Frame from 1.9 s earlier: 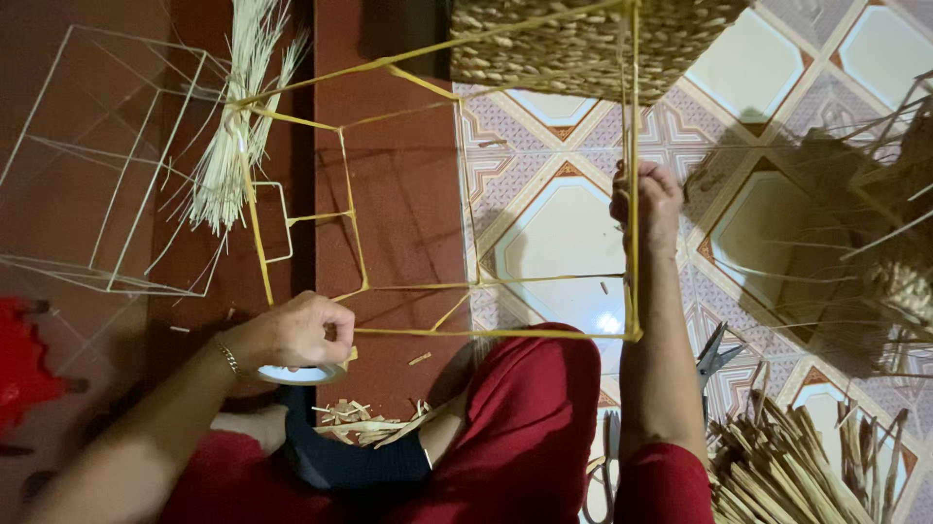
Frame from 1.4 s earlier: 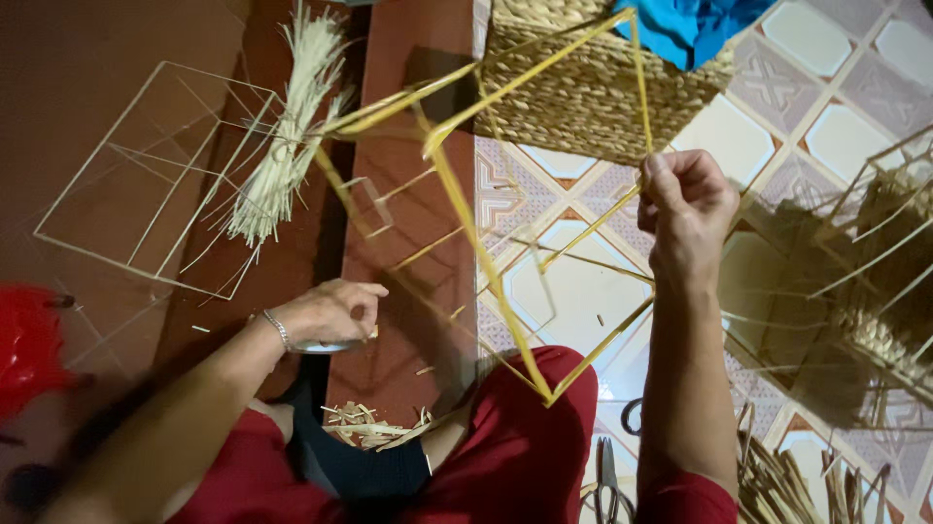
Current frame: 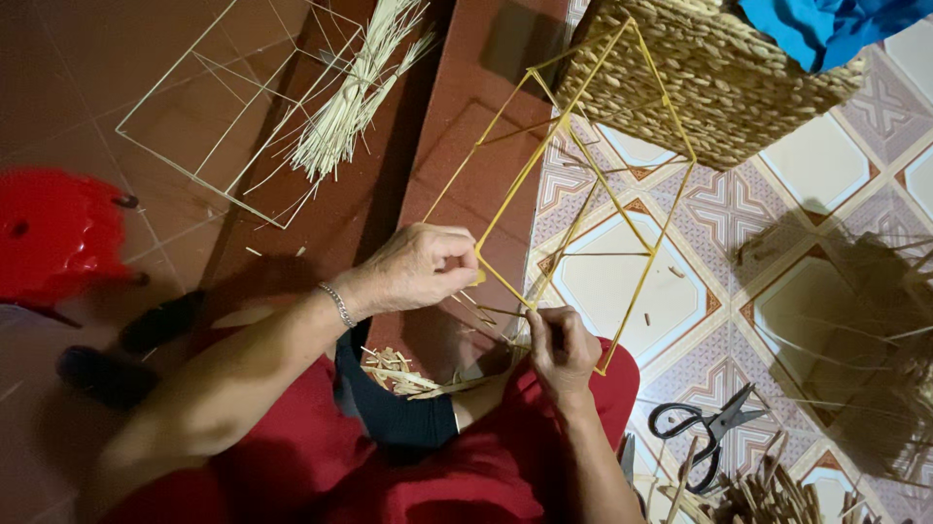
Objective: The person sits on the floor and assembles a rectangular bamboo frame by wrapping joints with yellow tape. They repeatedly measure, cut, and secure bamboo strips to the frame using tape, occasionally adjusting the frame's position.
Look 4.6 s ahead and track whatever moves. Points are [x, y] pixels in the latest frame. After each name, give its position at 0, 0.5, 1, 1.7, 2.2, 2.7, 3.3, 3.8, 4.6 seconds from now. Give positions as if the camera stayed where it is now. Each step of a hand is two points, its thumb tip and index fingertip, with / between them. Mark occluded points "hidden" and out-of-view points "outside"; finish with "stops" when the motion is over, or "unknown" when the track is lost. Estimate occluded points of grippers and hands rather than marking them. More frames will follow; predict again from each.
yellow-taped box frame: [561, 201] [562, 198] [550, 200] [554, 199] [550, 200] [533, 201] [524, 183] [689, 163] [721, 164]
roll of yellow tape: [469, 278] [409, 294] [362, 322] [390, 304] [345, 300] [316, 263] [295, 236] [303, 235] [332, 247]
left hand: [474, 273]/[464, 273] [426, 282]/[414, 281] [402, 308]/[390, 308] [405, 303]/[393, 302] [385, 284]/[376, 284] [356, 238]/[352, 235] [332, 206]/[327, 210] [338, 205]/[334, 208] [373, 226]/[367, 227]
right hand: [532, 310]/[547, 317] [494, 305]/[501, 300] [469, 298]/[466, 294] [470, 298]/[471, 297] [476, 318]/[488, 284] [483, 319]/[481, 307] [474, 304]/[482, 295] [599, 276]/[598, 286] [637, 266]/[636, 260]

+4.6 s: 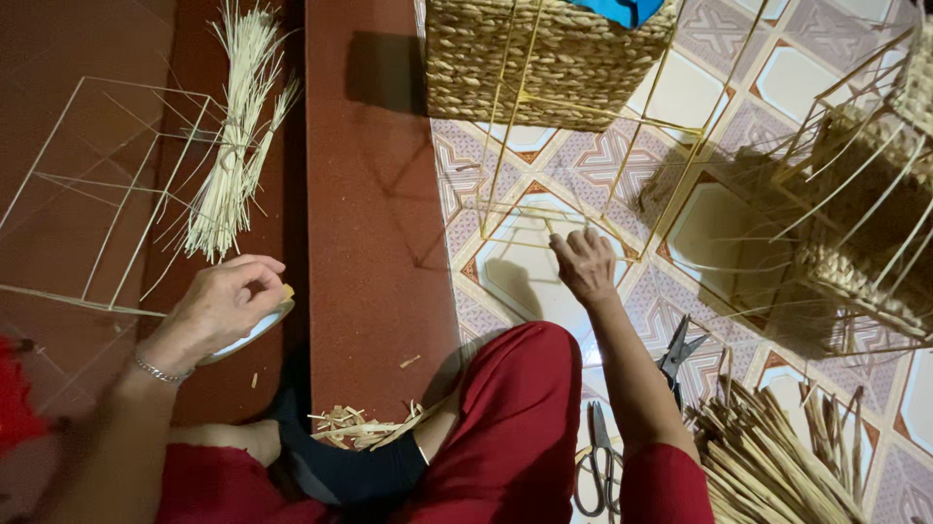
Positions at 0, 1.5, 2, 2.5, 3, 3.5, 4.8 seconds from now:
yellow-taped box frame: [605, 124] [606, 157] stops
bare pale box frame: [105, 196] [106, 214] [91, 181] [138, 172] [207, 158] [294, 286] [349, 261]
roll of yellow tape: [245, 326] [151, 348] [127, 287] [88, 259] [2, 196] [28, 423] [171, 440]
left hand: [282, 291]/[276, 293] [164, 301]/[163, 305] [103, 248]/[107, 244] unknown
right hand: [555, 243]/[552, 237] [551, 281]/[546, 272] [544, 288]/[541, 281] [541, 288]/[539, 282] [511, 272]/[516, 249] [543, 248]/[499, 253] [513, 284]/[511, 280]

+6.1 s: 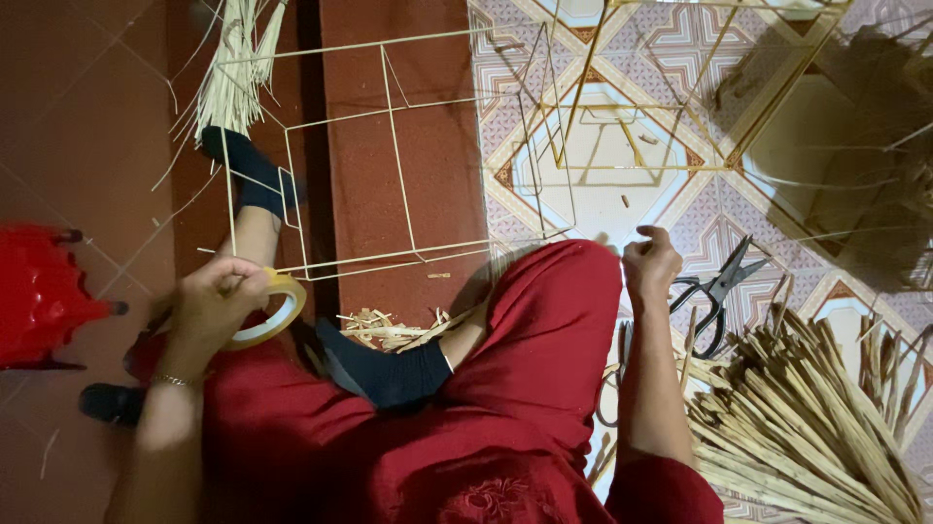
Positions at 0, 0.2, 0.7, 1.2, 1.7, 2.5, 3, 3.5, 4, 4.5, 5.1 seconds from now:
bare pale box frame: [397, 153] [392, 148] [413, 139] [481, 119] [460, 130] [473, 128] stops
roll of yellow tape: [262, 309] [255, 298] [278, 286] [339, 252] [302, 261] [511, 293] [523, 296] [551, 252] [554, 245] [458, 250] [351, 260]
left hand: [260, 278]/[260, 277] [247, 269]/[247, 266] [282, 258]/[283, 257] [349, 229]/[344, 226] [308, 235]/[304, 232] [513, 298]/[526, 283] [520, 330]/[531, 261] [556, 272]/[553, 255] [556, 264]/[551, 250] [475, 250]/[476, 249] [325, 252]/[337, 257]
right hand: [637, 239]/[640, 226] [608, 185]/[610, 168] [554, 153]/[569, 166] [644, 156]/[656, 158] [647, 181]/[683, 148] [535, 299]/[542, 285] [571, 271]/[573, 271] [616, 225]/[615, 226] [617, 216]/[612, 222] [621, 215]/[617, 219] [648, 207]/[654, 214]

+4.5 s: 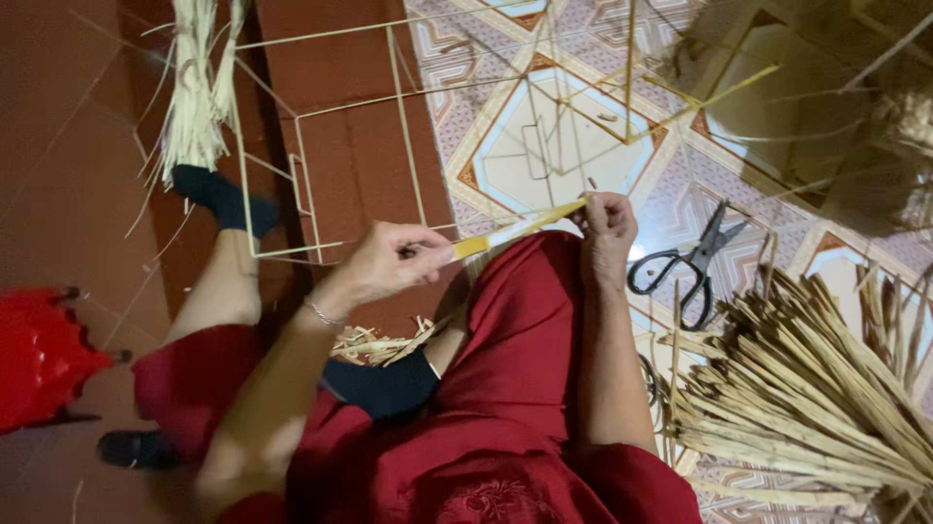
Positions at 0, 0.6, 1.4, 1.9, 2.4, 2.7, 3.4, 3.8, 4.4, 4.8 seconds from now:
roll of yellow tape: [430, 256] [327, 281] [245, 273] [267, 267] hidden hidden hidden hidden hidden hidden
left hand: [446, 254]/[448, 253] [300, 277]/[314, 280] [296, 258]/[264, 264] [292, 260]/[293, 250] [314, 289]/[304, 292] [317, 296]/[305, 297] [323, 293]/[310, 296] stops
right hand: [594, 197]/[591, 202] [621, 185]/[628, 191] [634, 175]/[637, 184] [619, 182]/[634, 176] [607, 153]/[618, 146] [603, 163]/[593, 175] [570, 158]/[561, 159] [572, 156]/[554, 160] [541, 168]/[535, 165] [503, 194]/[502, 178]

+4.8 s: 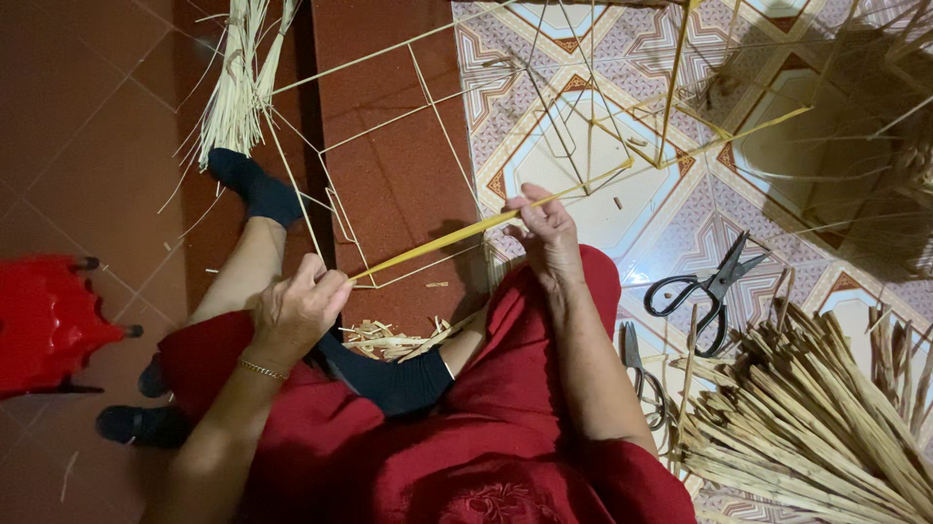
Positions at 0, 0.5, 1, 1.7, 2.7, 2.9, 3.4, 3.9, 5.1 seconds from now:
left hand: [346, 284]/[340, 285] [351, 283]/[341, 285] [383, 293]/[375, 292] [385, 292]/[376, 293] [388, 292]/[377, 292] [389, 292]/[377, 294] [390, 291]/[378, 294] [390, 290]/[377, 295] [397, 294]/[383, 292]
right hand: [528, 206]/[528, 191] [523, 204]/[523, 201] [536, 178]/[531, 184] [525, 183]/[513, 184] [502, 202]/[521, 185] [499, 209]/[523, 191] [498, 215]/[489, 197] [476, 229]/[463, 231] [503, 205]/[490, 205]

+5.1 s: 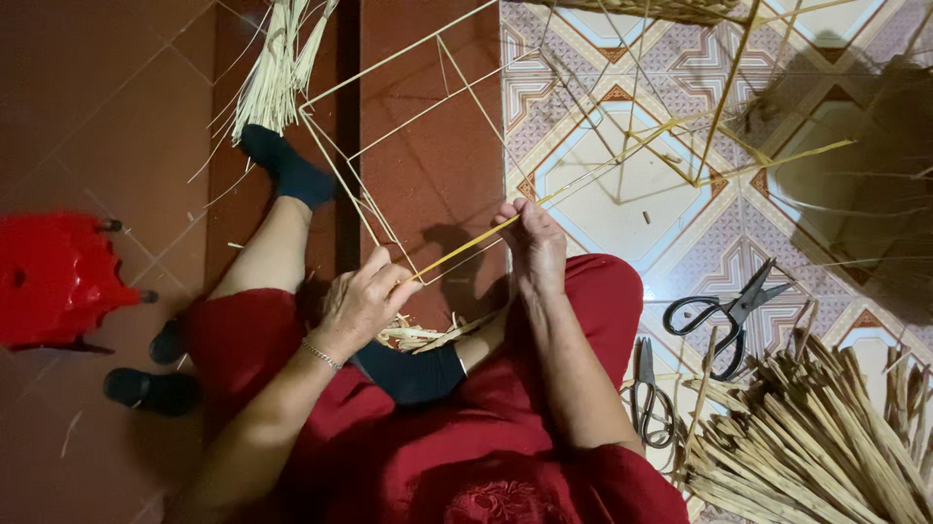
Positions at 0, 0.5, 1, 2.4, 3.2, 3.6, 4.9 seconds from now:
bare pale box frame: [481, 134] [479, 135] [478, 135] [430, 117] [429, 134] [428, 134] [462, 127]
roll of yellow tape: hidden hidden hidden hidden [480, 317] [457, 311] [453, 278]
left hand: [417, 286]/[403, 282] [412, 281]/[404, 283] [418, 281]/[407, 282] [500, 289]/[494, 279] [485, 357]/[481, 334] [489, 351]/[472, 339] [469, 295]/[454, 281]
right hand: [529, 208]/[515, 207] [527, 205]/[514, 210] [438, 260]/[422, 264] [504, 234]/[486, 246] [519, 217]/[489, 239] [518, 218]/[495, 239] [558, 254]/[571, 245]

